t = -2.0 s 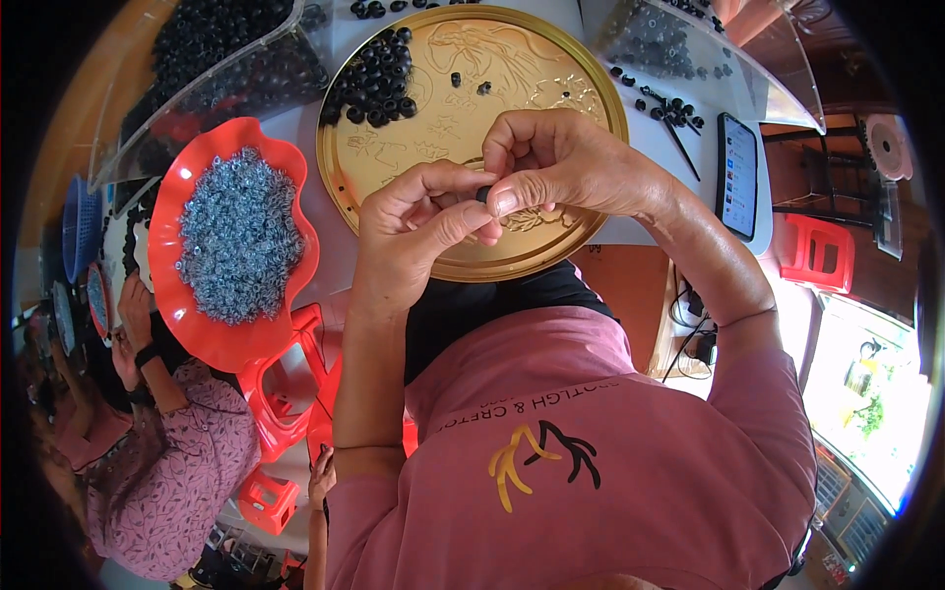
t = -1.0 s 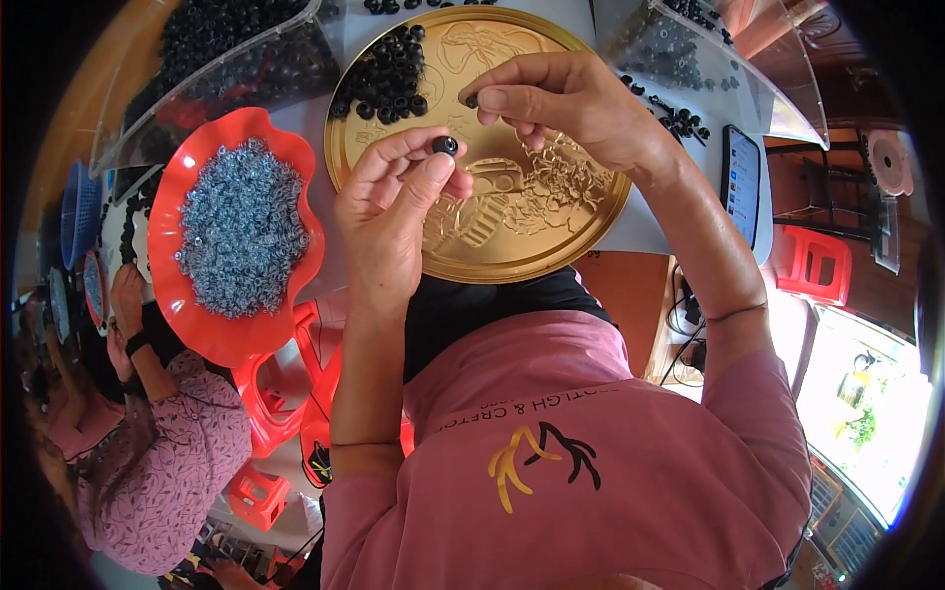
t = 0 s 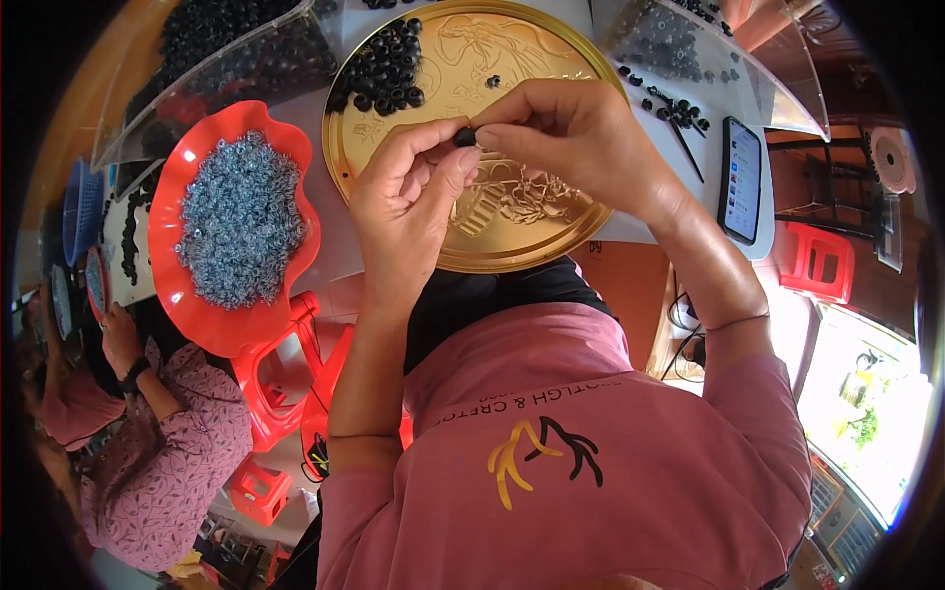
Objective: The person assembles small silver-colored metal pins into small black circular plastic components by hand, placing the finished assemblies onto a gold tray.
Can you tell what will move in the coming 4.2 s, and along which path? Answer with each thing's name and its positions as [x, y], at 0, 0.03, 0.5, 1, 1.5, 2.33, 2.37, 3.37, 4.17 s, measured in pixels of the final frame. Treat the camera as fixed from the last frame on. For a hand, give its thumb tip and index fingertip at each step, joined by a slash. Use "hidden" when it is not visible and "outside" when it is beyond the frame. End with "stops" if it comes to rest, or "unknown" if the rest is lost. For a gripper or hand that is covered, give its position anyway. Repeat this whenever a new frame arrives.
black round plastic cap: [464, 137] [465, 139] [495, 156] hidden hidden hidden hidden hidden hidden
black round plastic cap: hidden hidden hidden hidden hidden [454, 73] [457, 82] [445, 146] [463, 151]
left hand: [472, 154]/[463, 126] [471, 154]/[462, 126] [497, 164]/[500, 134] [468, 158]/[459, 110] [463, 167]/[465, 138] [449, 153]/[448, 125] [445, 149]/[444, 120] [443, 161]/[442, 127] [459, 166]/[452, 129]
right hand: [496, 134]/[493, 125] [495, 134]/[492, 129] [517, 144]/[497, 172] [664, 11]/outside [514, 1]/outside [462, 64]/[455, 59] [464, 73]/[456, 71] [630, 99]/[627, 84] [589, 120]/[591, 112]

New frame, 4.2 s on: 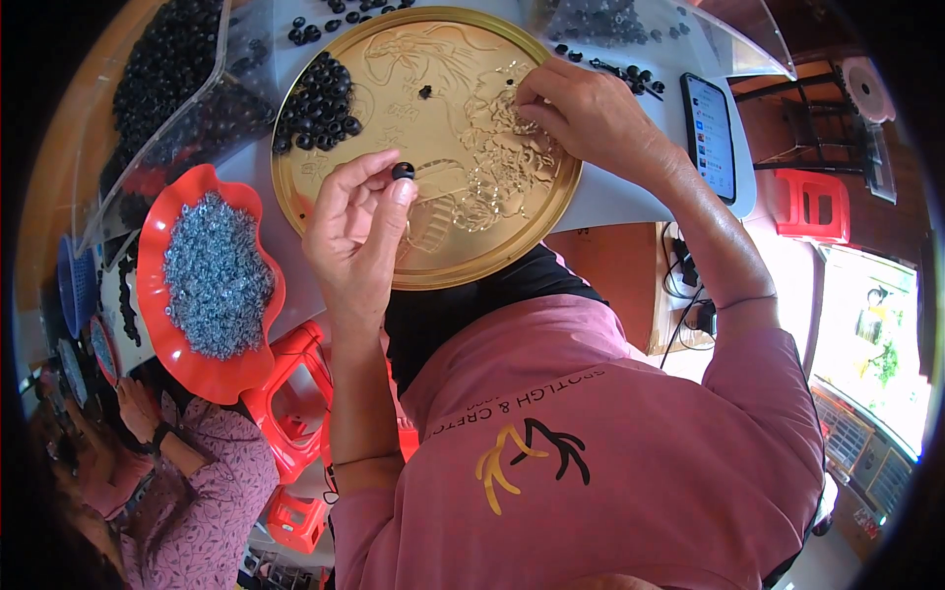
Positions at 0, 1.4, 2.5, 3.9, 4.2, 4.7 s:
small black plastic insert: [425, 91] [425, 91] [423, 143] [448, 120] [446, 139] [437, 143]
black round plastic cap: [403, 173] [398, 172] [410, 158] [430, 145] [425, 148] [414, 143]
small silver-blue metal piece: [520, 114] [396, 176] hidden hidden hidden hidden
left hand: [402, 189]/[388, 154] [395, 187]/[389, 160] [402, 172]/[399, 142] [419, 156]/[427, 121] [409, 158]/[420, 127] [410, 155]/[412, 122]
right hand: [534, 110]/[535, 101] [460, 89]/[449, 70] [433, 139]/[408, 132] [454, 107]/[431, 115] [457, 112]/[425, 121] [451, 138]/[443, 140]

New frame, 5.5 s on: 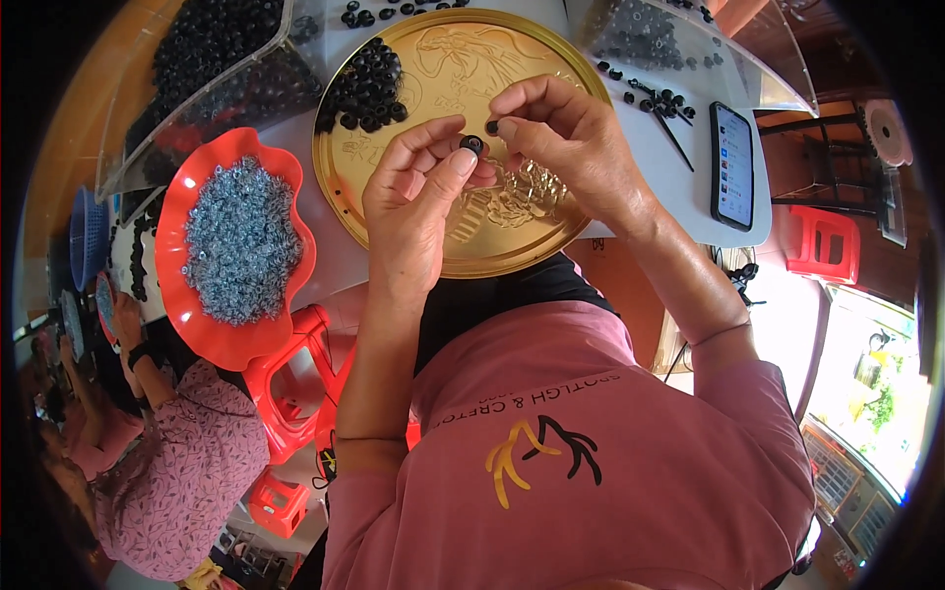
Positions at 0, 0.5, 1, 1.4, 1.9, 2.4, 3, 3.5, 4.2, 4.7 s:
small black plastic insert: [492, 127] [483, 146] hidden hidden hidden hidden hidden hidden hidden hidden
black round plastic cap: [471, 145] [474, 149] [478, 153] [484, 188] [467, 181] outside hidden hidden hidden hidden
handful of silver-blue metal pieces: hidden hidden hidden hidden hidden hidden hidden hidden [211, 230] [173, 226]
left hand: [461, 155]/[464, 122] [468, 162]/[469, 134] [482, 167]/[477, 138] [485, 187]/[484, 163] [480, 186]/[478, 155] [446, 167]/[441, 119] [255, 208]/[244, 180] [242, 288]/[205, 229] [220, 236]/[206, 215] [180, 219]/[174, 200]
right hand: [506, 124]/[493, 115] [502, 147]/[494, 128] [500, 152]/[496, 133] [498, 180]/[480, 195] [474, 182]/[460, 196] outside [466, 74]/[428, 52] [287, 202]/[242, 198] [192, 208]/[217, 213] [185, 169]/[171, 199]

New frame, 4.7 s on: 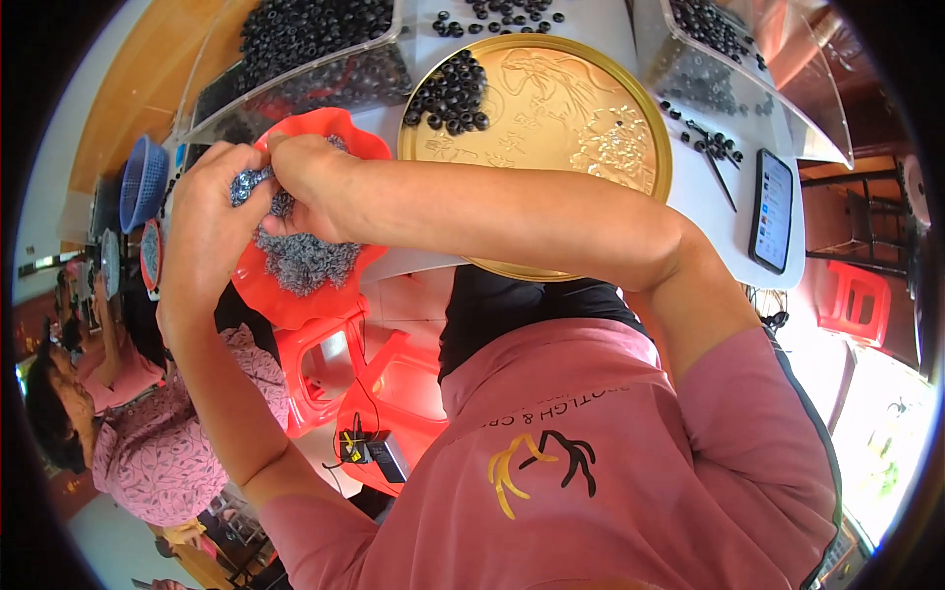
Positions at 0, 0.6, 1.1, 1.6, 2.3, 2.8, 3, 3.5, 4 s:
handful of silver-blue metal pieces: [251, 184] [567, 169] [577, 185] [585, 172] [581, 177] [582, 188] [585, 192] [606, 174] [638, 159]
left hand: [263, 178]/[259, 160] [573, 168]/[576, 139] [484, 150]/[489, 127] [475, 152]/[489, 134] [479, 155]/[498, 139] stops
right hand: [270, 136]/[250, 161] [555, 116]/[520, 121] [560, 141]/[526, 163] [562, 127]/[533, 153] [556, 134]/[537, 167] [557, 154]/[542, 178] [561, 160]/[546, 181] [583, 146]/[566, 159] [612, 127]/[594, 138]

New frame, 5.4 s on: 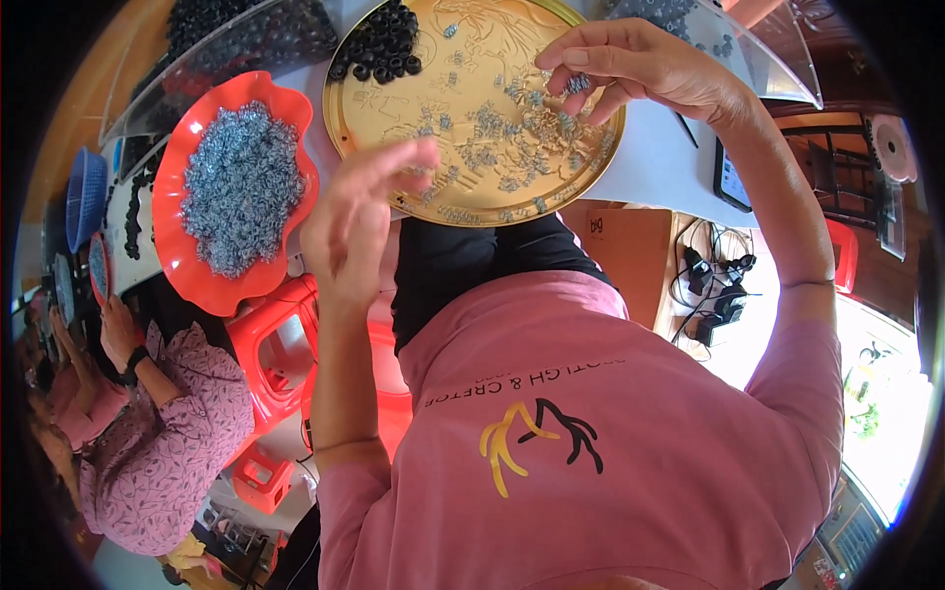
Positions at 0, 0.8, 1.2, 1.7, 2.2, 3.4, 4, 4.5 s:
small tangle of silver-blue metal pieces: [450, 29] [450, 29] [451, 80] [506, 65] [501, 90] [467, 84] [484, 85] [481, 81]
left hand: [377, 193]/[401, 151] [450, 171]/[456, 141] [442, 157]/[446, 130] [466, 115]/[462, 85] [496, 105]/[498, 76] [455, 86]/[465, 99] [478, 97]/[475, 96] [461, 73]/[483, 104]
right hand: [567, 56]/[543, 62] [545, 42]/[517, 38] [474, 78]/[462, 65] [519, 72]/[511, 56] [513, 84]/[481, 73] [536, 74]/[512, 49] [495, 87]/[485, 85] [495, 83]/[484, 71]

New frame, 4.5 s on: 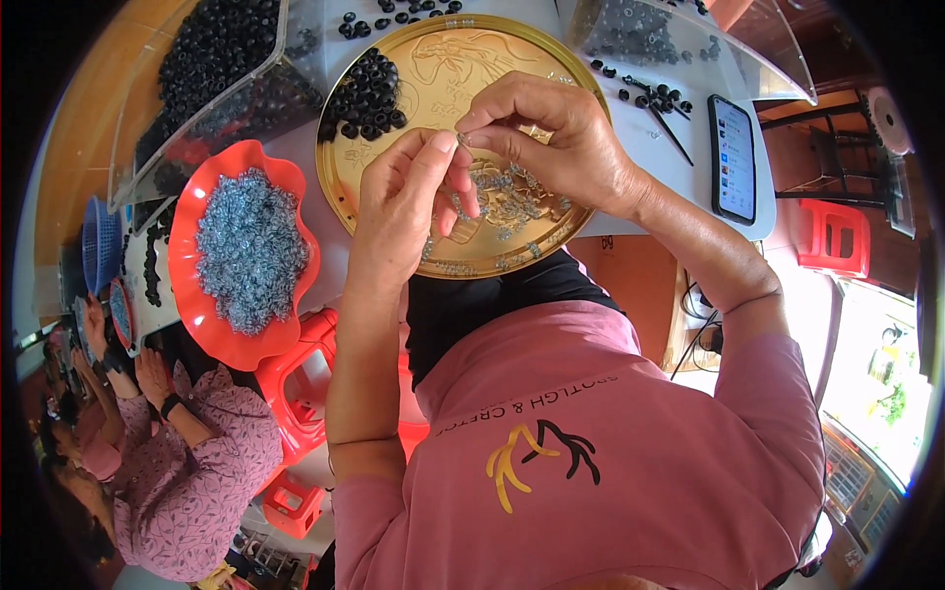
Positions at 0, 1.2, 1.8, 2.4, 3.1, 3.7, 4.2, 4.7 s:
small tangle of silver-blue metal pieces: [461, 139] [477, 111] [468, 113] [467, 140] [462, 128] stops
left hand: [442, 130]/[470, 155] [429, 135]/[436, 123] [466, 153]/[459, 135] [462, 146]/[462, 142] [457, 136]/[453, 124] [455, 133]/[443, 111] [454, 144]/[443, 122] [450, 147]/[438, 125]
right hand: [477, 136]/[465, 123] [491, 112]/[478, 104] [486, 104]/[468, 110] [491, 152]/[482, 137] [488, 138]/[476, 129] [476, 125]/[461, 116] [482, 122]/[455, 119] [486, 125]/[458, 122]

